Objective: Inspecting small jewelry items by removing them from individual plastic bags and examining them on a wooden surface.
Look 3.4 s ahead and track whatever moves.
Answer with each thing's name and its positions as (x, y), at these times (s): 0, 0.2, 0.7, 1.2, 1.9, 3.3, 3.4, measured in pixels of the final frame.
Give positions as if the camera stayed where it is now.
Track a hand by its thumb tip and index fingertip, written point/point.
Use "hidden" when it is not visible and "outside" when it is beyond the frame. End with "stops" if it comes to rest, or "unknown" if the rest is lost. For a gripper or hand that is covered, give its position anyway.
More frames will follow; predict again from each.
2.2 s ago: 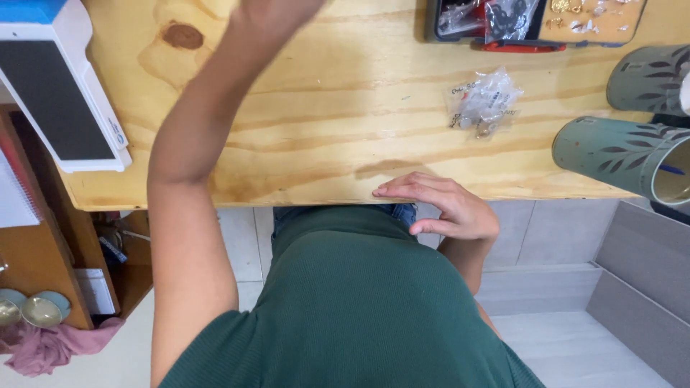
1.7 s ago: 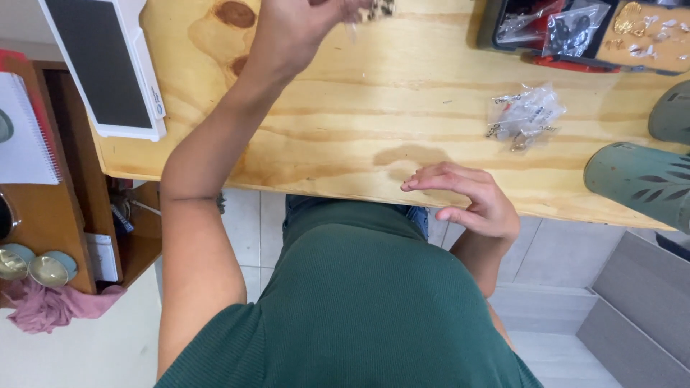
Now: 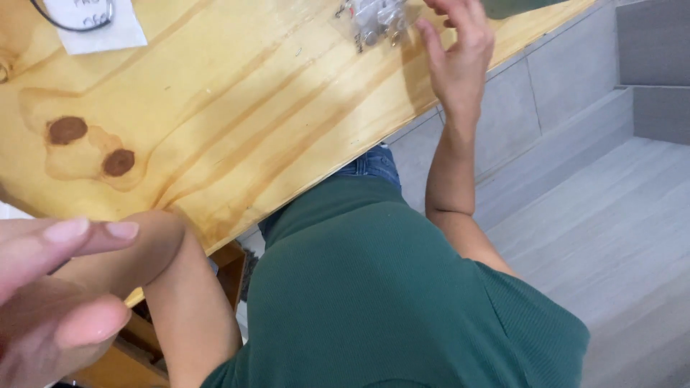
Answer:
right hand: (422, 17)/(423, 7) (388, 28)/outside (365, 37)/(388, 5) (366, 16)/outside (370, 12)/outside (362, 84)/(366, 46) (355, 92)/(359, 51)

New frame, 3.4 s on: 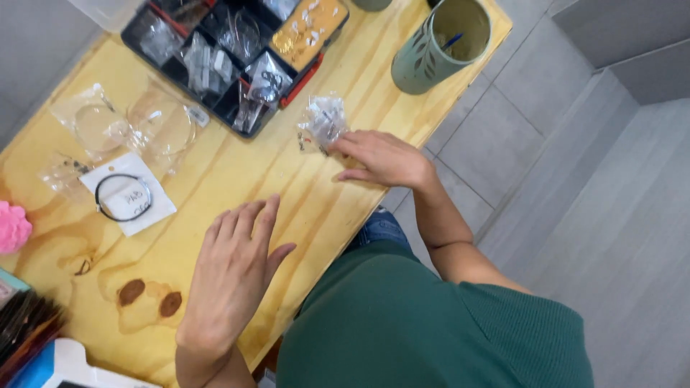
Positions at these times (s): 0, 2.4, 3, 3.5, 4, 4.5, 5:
small clear bag with printed label: hidden hidden hidden hidden (330, 162) (282, 161) (276, 165)
small gold jewelry charm: hidden hidden hidden hidden (321, 185) (271, 175) (266, 175)
left hand: (293, 247)/(275, 199) (331, 329)/(332, 367) (244, 266)/(189, 225) (242, 259)/(191, 211) (262, 232)/(223, 190) (260, 189)/(253, 176) (259, 184)/(254, 185)

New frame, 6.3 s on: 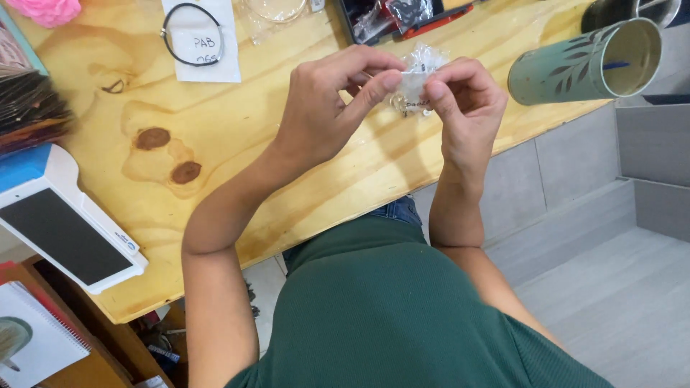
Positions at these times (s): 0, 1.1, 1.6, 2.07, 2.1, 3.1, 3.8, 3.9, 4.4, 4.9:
small clear bag with printed label: (414, 91) (418, 79) (420, 71) (418, 59) (421, 62) (403, 108) (407, 113) (412, 82) (434, 111) (418, 97)
small gold jewelry charm: hidden (401, 89) (399, 83) (400, 74) (402, 75) (407, 125) (403, 120) (403, 104) (403, 107) (403, 112)
left hand: (398, 74)/(396, 73) (387, 79)/(392, 79) (385, 81)/(388, 83) (388, 81)/(395, 80) (391, 86)/(397, 86) (413, 128)/(411, 138) (404, 128)/(405, 121) (408, 116)/(408, 112) (435, 141)/(428, 125) (408, 118)/(400, 112)
right hand: (431, 83)/(431, 81) (440, 75)/(441, 72) (430, 71)/(453, 60) (387, 101)/(408, 74) (389, 104)/(408, 77) (424, 138)/(410, 125) (406, 133)/(399, 126) (406, 119)/(402, 114) (397, 150)/(409, 132) (450, 168)/(453, 137)

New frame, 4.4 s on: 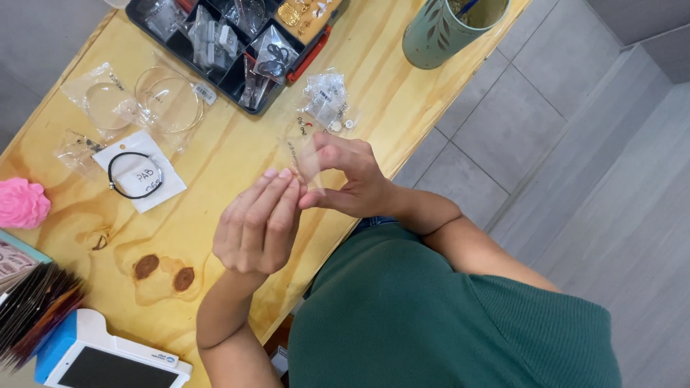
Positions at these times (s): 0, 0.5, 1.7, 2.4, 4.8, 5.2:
small clear bag with printed label: (302, 160) (266, 167) (273, 152) (282, 143) (248, 158) (246, 164)
small gold jewelry charm: (267, 176) (261, 184) hidden (290, 136) (258, 160) (251, 180)
left hand: (306, 188)/(298, 176) (265, 189)/(261, 184) (270, 157)/(273, 164) (267, 167)/(260, 162) (246, 168)/(241, 164) (242, 173)/(239, 169)
right hand: (297, 202)/(300, 181) (325, 204)/(317, 177) (282, 167)/(281, 145) (291, 119)/(294, 126) (254, 151)/(254, 149) (257, 154)/(257, 152)

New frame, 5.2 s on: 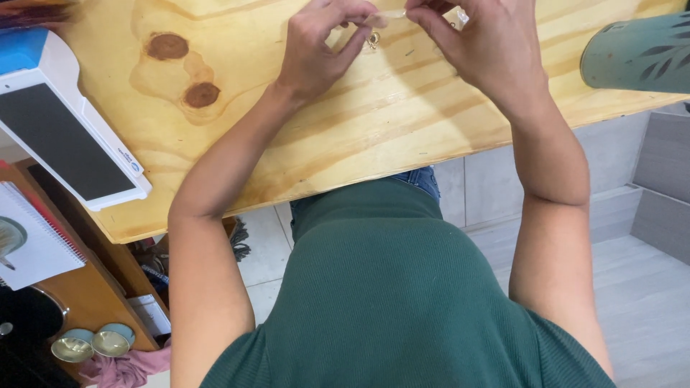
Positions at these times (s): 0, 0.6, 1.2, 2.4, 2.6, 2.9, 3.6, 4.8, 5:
small clear bag with printed label: (386, 17) (414, 41) (429, 39) (404, 34) (384, 29) (379, 9) (435, 34) (433, 20) (433, 27)
small gold jewelry charm: (373, 41) (374, 41) (411, 86) (475, 11) (391, 59) (399, 48) hidden hidden hidden
left hand: (368, 23)/(375, 16) (371, 47)/(372, 30) (404, 82)/(408, 90) (388, 65)/(387, 43) (383, 63)/(375, 52) (368, 50)/(361, 44) (427, 55)/(407, 34) (436, 32)/(455, 48) (431, 35)/(441, 29)
right hand: (408, 16)/(412, 13) (408, 66)/(428, 41) (422, 88)/(415, 70) (483, 8)/(480, 12) (407, 42)/(406, 40) (401, 45)/(402, 13) (425, 62)/outside (431, 20)/(465, 1) (427, 37)/(461, 11)

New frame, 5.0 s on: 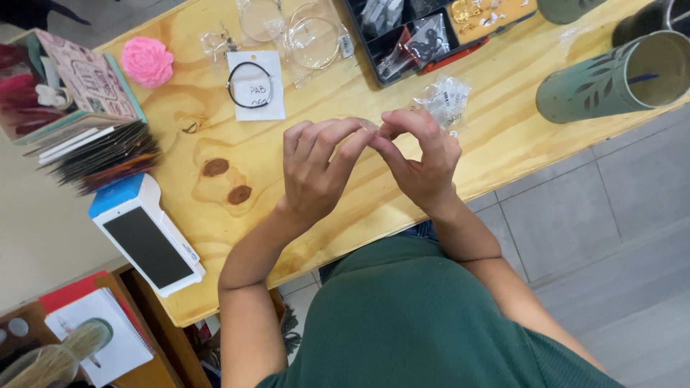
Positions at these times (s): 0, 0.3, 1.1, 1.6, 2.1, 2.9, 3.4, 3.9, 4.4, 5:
small clear bag with printed label: (373, 126) (362, 129) (361, 133) (360, 142) (371, 139) (380, 153) (373, 150) (376, 145) (383, 141) hidden
left hand: (367, 132)/(369, 129) (358, 134)/(365, 134) (354, 133)/(349, 136) (350, 140)/(356, 149) (361, 149)/(371, 146) (354, 163)/(377, 154) (362, 162)/(371, 159) (365, 155)/(380, 141) (379, 152)/(375, 135) (348, 133)/(336, 144)
right hand: (371, 133)/(385, 114) (358, 150)/(373, 125) (371, 136)/(369, 138) (377, 124)/(376, 132) (371, 130)/(384, 145) (393, 191)/(344, 132) (382, 181)/(347, 131) (401, 179)/(343, 128) (412, 152)/(363, 129) (383, 143)/(381, 136)

